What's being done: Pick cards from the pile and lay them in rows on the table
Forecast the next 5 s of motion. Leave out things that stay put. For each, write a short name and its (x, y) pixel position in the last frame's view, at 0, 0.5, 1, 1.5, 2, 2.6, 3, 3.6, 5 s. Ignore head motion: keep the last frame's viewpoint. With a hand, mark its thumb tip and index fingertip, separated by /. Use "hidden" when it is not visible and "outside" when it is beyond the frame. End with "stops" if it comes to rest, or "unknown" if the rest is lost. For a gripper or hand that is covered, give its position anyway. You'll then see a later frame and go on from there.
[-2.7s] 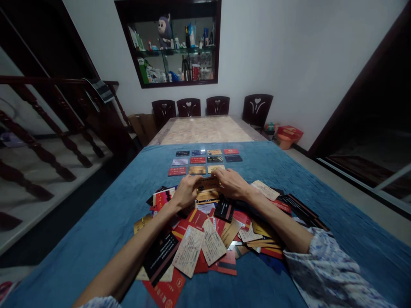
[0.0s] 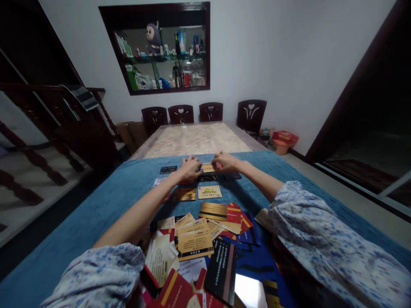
left hand: (201, 173)/(201, 171) (200, 171)/(201, 170) (199, 171)/(201, 171) (200, 170)/(202, 170) (202, 171)/(205, 174) (202, 197)/(206, 201) (205, 211)/(207, 216) (207, 218)/(212, 217) (204, 212)/(213, 211)
right hand: (216, 172)/(215, 169) (215, 169)/(214, 167) (214, 169)/(212, 168) (215, 169)/(213, 169) (218, 168)/(216, 168) (220, 186)/(220, 189) (220, 214)/(219, 208) (224, 222)/(222, 217) (235, 210)/(224, 207)

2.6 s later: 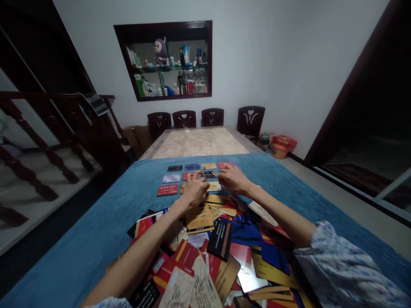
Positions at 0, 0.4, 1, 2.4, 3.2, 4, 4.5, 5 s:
left hand: (205, 189)/(209, 193) (208, 200)/(209, 204) (210, 206)/(213, 206) (207, 201)/(215, 200) (205, 202)/(215, 192) (204, 197)/(211, 187) (207, 201)/(210, 185) (207, 201)/(208, 190)
right hand: (220, 180)/(220, 183) (220, 202)/(219, 198) (223, 209)/(222, 205) (233, 199)/(224, 197) (233, 198)/(223, 192) (227, 199)/(221, 186) stops

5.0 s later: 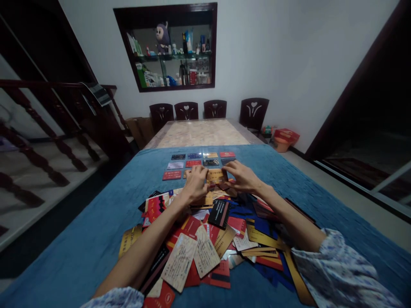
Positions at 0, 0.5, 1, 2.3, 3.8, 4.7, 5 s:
shiny gold cards: (216, 176) (212, 178) (201, 174) (191, 172) stops
left hand: (208, 184)/(209, 174) (206, 187)/(207, 179) (193, 181)/(195, 175) (183, 179)/(187, 175) (187, 177)/(190, 176) (223, 188)/(220, 190) (230, 189)/(225, 189)
right hand: (225, 182)/(220, 171) (222, 187)/(219, 177) (210, 180)/(211, 175) (199, 179)/(200, 175) (211, 173)/(210, 172) (242, 185)/(229, 179) (238, 187)/(229, 184)

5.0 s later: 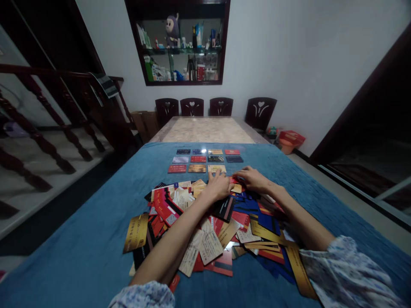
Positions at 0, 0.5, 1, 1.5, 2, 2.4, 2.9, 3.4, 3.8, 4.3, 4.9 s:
red cards with gold lettering: (233, 181) (232, 181) (232, 180) (228, 177) (229, 177) (230, 174) (226, 174) (227, 173) stops
left hand: (234, 185)/(229, 185) (230, 184)/(226, 187) (221, 182)/(224, 186) (215, 180)/(223, 181) (217, 178)/(222, 182) (224, 175)/(226, 178) (218, 174)/(223, 173) (218, 176)/(222, 175) (219, 175)/(224, 168) (217, 176)/(224, 171) (216, 176)/(222, 171)
right hand: (242, 184)/(232, 180) (240, 182)/(234, 181) (240, 177)/(235, 178) (240, 174)/(234, 176) (239, 174)/(233, 175) (234, 171)/(230, 172) (234, 177)/(231, 174) (233, 175)/(231, 175) (235, 171)/(231, 171) (234, 172)/(231, 173) (235, 179)/(230, 171)

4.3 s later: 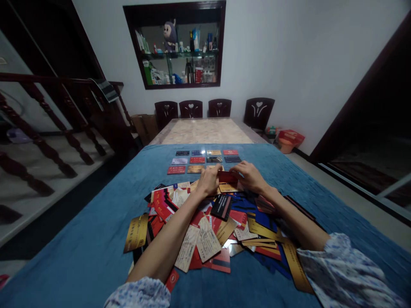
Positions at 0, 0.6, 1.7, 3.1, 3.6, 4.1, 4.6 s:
red cards with gold lettering: (227, 177) (227, 176) (222, 174) (199, 162) (197, 159) stops
left hand: (216, 176)/(223, 172) (214, 176)/(220, 171) (213, 181)/(215, 173) (193, 168)/(195, 163) (191, 165)/(193, 160) stops
right hand: (233, 172)/(229, 173) (233, 179)/(228, 171) (232, 179)/(226, 168) (208, 169)/(209, 165) (204, 165)/(206, 162) stops

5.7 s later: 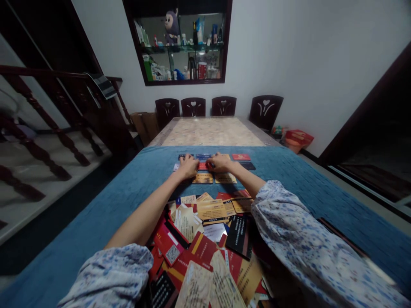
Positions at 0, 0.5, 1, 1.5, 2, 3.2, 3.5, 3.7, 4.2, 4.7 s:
tan cards with black stripe: (241, 205) (241, 205) (241, 205) (241, 205) (245, 210) (249, 211) (249, 211) (250, 212) (252, 212) (252, 203)
left hand: (195, 170)/(199, 168) (196, 172)/(199, 170) (204, 180)/(208, 179) (234, 204)/(232, 201) (243, 213)/(237, 216) (244, 214)/(240, 215) (240, 215)/(238, 218) (240, 217)/(237, 220) (242, 209)/(240, 213) (234, 200)/(241, 202)
right hand: (210, 170)/(208, 167) (212, 171)/(209, 167) (227, 181)/(223, 177) (247, 202)/(242, 195) (250, 212)/(246, 208) (254, 211)/(250, 212) (255, 211)/(254, 216) (255, 212)/(254, 217) (258, 205)/(252, 208) (261, 201)/(257, 199)

